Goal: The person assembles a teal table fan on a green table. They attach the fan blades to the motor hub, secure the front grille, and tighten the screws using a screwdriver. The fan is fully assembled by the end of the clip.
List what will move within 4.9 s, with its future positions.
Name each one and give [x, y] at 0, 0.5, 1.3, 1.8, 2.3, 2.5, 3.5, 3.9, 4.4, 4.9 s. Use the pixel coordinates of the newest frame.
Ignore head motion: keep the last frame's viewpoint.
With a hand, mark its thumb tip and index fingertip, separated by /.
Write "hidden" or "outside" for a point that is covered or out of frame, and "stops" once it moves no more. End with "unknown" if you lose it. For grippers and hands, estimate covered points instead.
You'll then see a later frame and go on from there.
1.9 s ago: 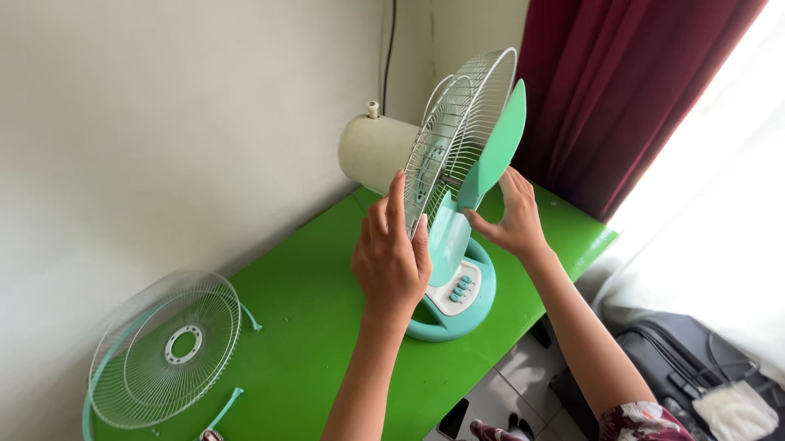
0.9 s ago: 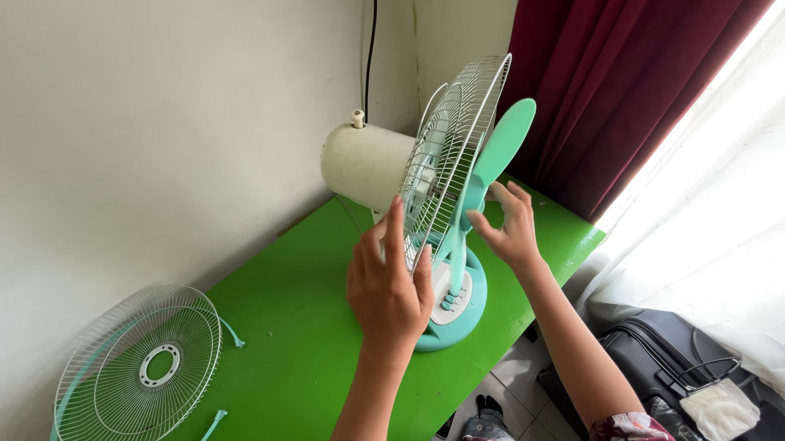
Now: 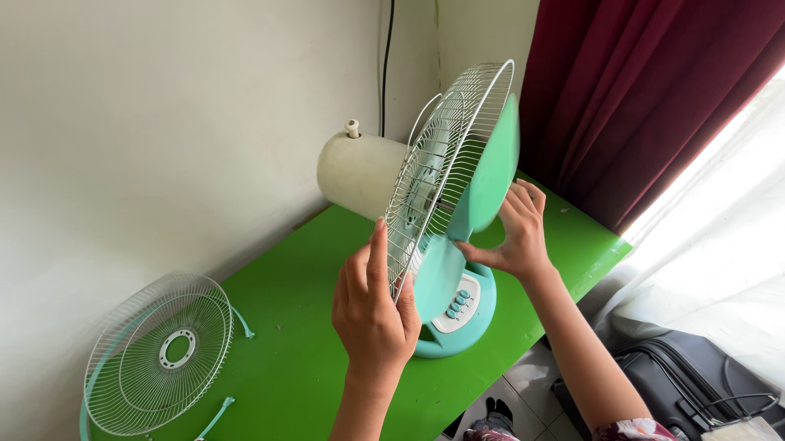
teal fan blade propeller: [464, 222] [461, 219] [452, 222] [450, 224] [447, 224] [446, 222] [452, 201] [448, 216] [458, 208] [452, 220]
left hand: [407, 267]/[378, 225] [406, 267]/[376, 224] [405, 268]/[368, 229] [395, 270]/[369, 230] [398, 273]/[368, 236] [398, 274]/[369, 236] [405, 273]/[368, 234] [407, 280]/[369, 242] [404, 300]/[369, 258] [386, 295]/[346, 250]
right hand: [455, 240]/[480, 192] [456, 240]/[476, 189] [445, 245]/[463, 192] [437, 244]/[459, 199] [435, 244]/[454, 198] [432, 242]/[451, 197] [428, 230]/[457, 195] [421, 247]/[435, 202] [436, 232]/[451, 206] [441, 236]/[462, 193]

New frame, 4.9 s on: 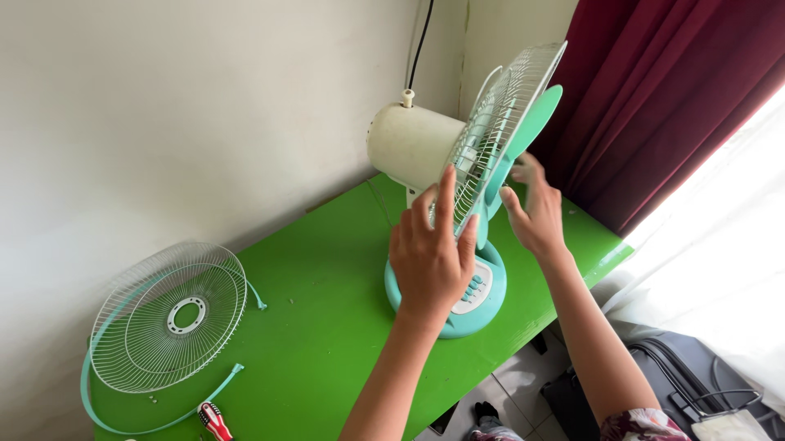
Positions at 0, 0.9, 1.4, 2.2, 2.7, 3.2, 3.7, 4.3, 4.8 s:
teal fan blade propeller: [495, 186] [438, 195] [418, 209] [414, 197] [418, 161] stops
fan head with white rear grille: [471, 153] [412, 161] [389, 180] [375, 172] [385, 145] stops
left hand: [473, 214]/[446, 169] [373, 189]/[353, 161] [355, 215]/[337, 198] [342, 253]/[316, 235] [400, 389]/[343, 358] outside outside outside outside
right hand: [499, 188]/[519, 153] [452, 204]/[473, 168] [428, 214]/[451, 181] [438, 218]/[456, 172] [447, 313]/[460, 275] outside outside outside outside

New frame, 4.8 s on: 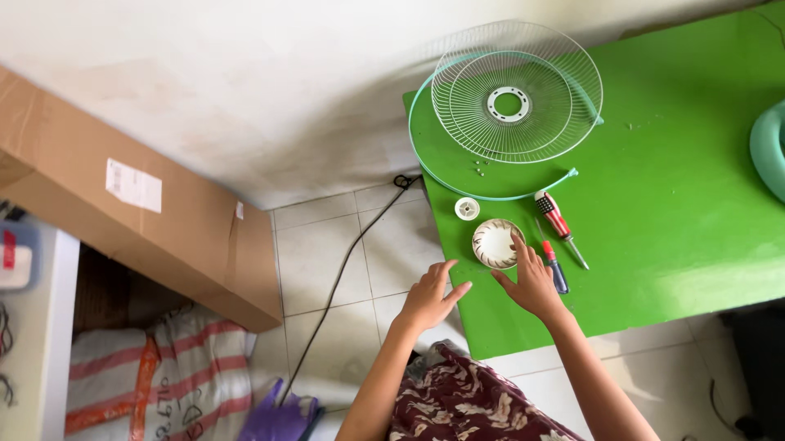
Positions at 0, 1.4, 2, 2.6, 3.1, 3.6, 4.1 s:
white blade cap nut: [466, 208] [467, 188] [494, 195] [612, 312] [650, 378] [755, 439] outside
left hand: [468, 286]/[452, 260] [468, 203]/[463, 194] [493, 206]/[496, 201] [594, 306]/[599, 292] [639, 383]/[630, 347] [741, 440]/[718, 399] outside
right hand: [494, 274]/[517, 234] [461, 207]/[479, 186] [479, 219]/[510, 198] [583, 323]/[614, 307] [606, 368]/[639, 360] [697, 426]/[738, 413] outside

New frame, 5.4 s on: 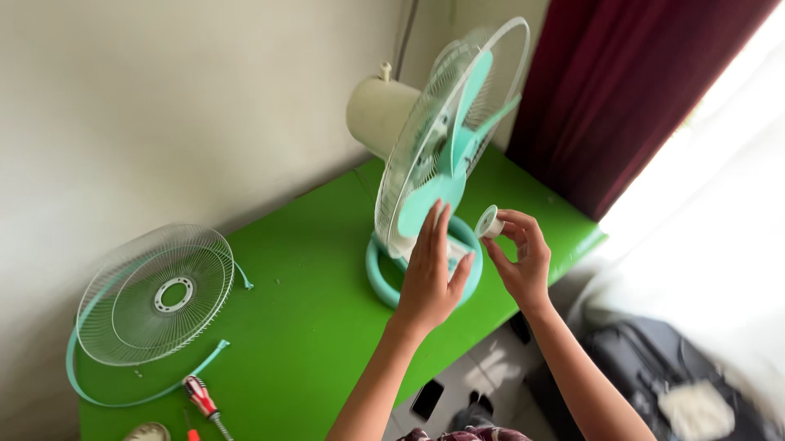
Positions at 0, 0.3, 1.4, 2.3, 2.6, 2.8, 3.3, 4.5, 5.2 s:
teal fan blade propeller: [459, 149] [444, 156] [486, 160] [481, 164] [477, 163] [472, 157] [457, 155] [445, 156] [439, 163]
white blade cap nut: [489, 223] [476, 172] hidden hidden hidden hidden [459, 155] [457, 151] [452, 157]
left hand: [472, 255]/[444, 207] [449, 178]/[430, 144] [433, 169]/[425, 133] [435, 166]/[426, 132] [436, 167]/[427, 131] [436, 165]/[427, 129] [441, 167]/[431, 155] [442, 161]/[427, 126] [438, 168]/[425, 135]
right hand: [485, 240]/[499, 214] [475, 189]/[489, 164] [462, 165]/[474, 157] [481, 149]/[479, 157] [463, 166]/[469, 149] [459, 167]/[474, 147] [467, 142]/[460, 170] [453, 165]/[467, 139] [450, 171]/[462, 154]

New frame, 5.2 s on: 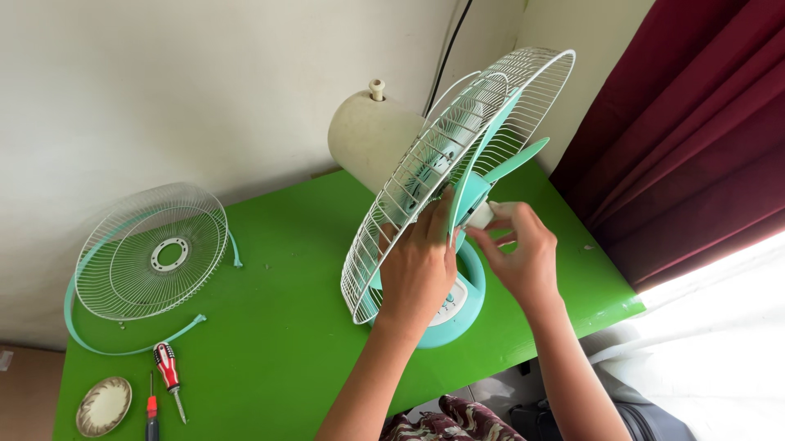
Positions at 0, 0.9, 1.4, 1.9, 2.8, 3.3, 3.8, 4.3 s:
teal fan blade propeller: [470, 196] [475, 193] [470, 195] [464, 196] [404, 198] [394, 205] [382, 205] [397, 208]
white blade cap nut: [480, 214] [484, 212] [478, 214] [478, 215] [418, 213] [407, 219] [398, 219] [409, 222]
left hand: [455, 232]/[446, 189] [458, 229]/[447, 187] [443, 232]/[446, 208] [435, 235]/[434, 205] [387, 229]/[377, 225] [371, 261]/[354, 249] [392, 260]/[387, 234] [413, 280]/[416, 257]
right hand: [473, 230]/[493, 214] [492, 230]/[513, 211] [475, 232]/[474, 226] [478, 224]/[495, 206] [424, 240]/[429, 211] [431, 247]/[436, 225] [413, 253]/[405, 240] [430, 234]/[413, 222]

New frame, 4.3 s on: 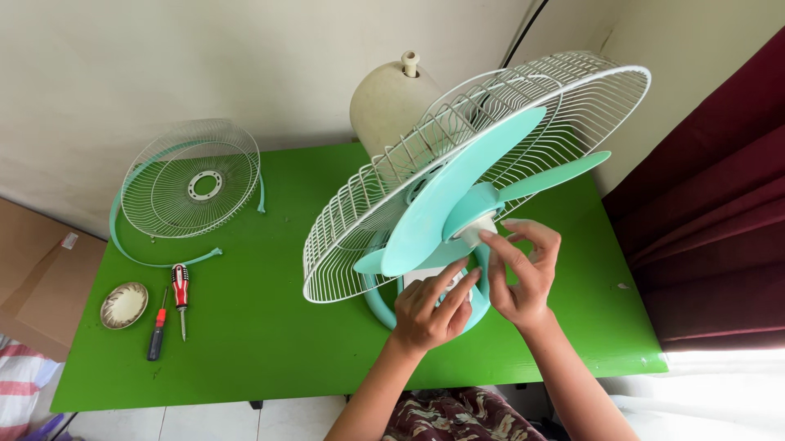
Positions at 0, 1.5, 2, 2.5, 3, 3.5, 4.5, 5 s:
teal fan blade propeller: [472, 211] [476, 204] [465, 197] [465, 205] [462, 214] [460, 219] [459, 202] [460, 205]
white blade cap nut: [481, 229] [486, 222] [471, 219] [467, 226] [458, 233] [467, 236] [468, 222] [473, 230]
left hand: [465, 287]/[477, 267] [470, 262]/[477, 254] [436, 238]/[453, 220] [448, 237]/[452, 215] [433, 228]/[446, 221] [439, 233]/[452, 223] [437, 221]/[448, 212] [437, 229]/[453, 212]
right hand: [498, 247]/[486, 232] [479, 243]/[505, 237] [471, 230]/[471, 222] [447, 240]/[484, 224] [456, 254]/[441, 235] [446, 236]/[483, 233] [456, 244]/[451, 221] [453, 236]/[486, 231]

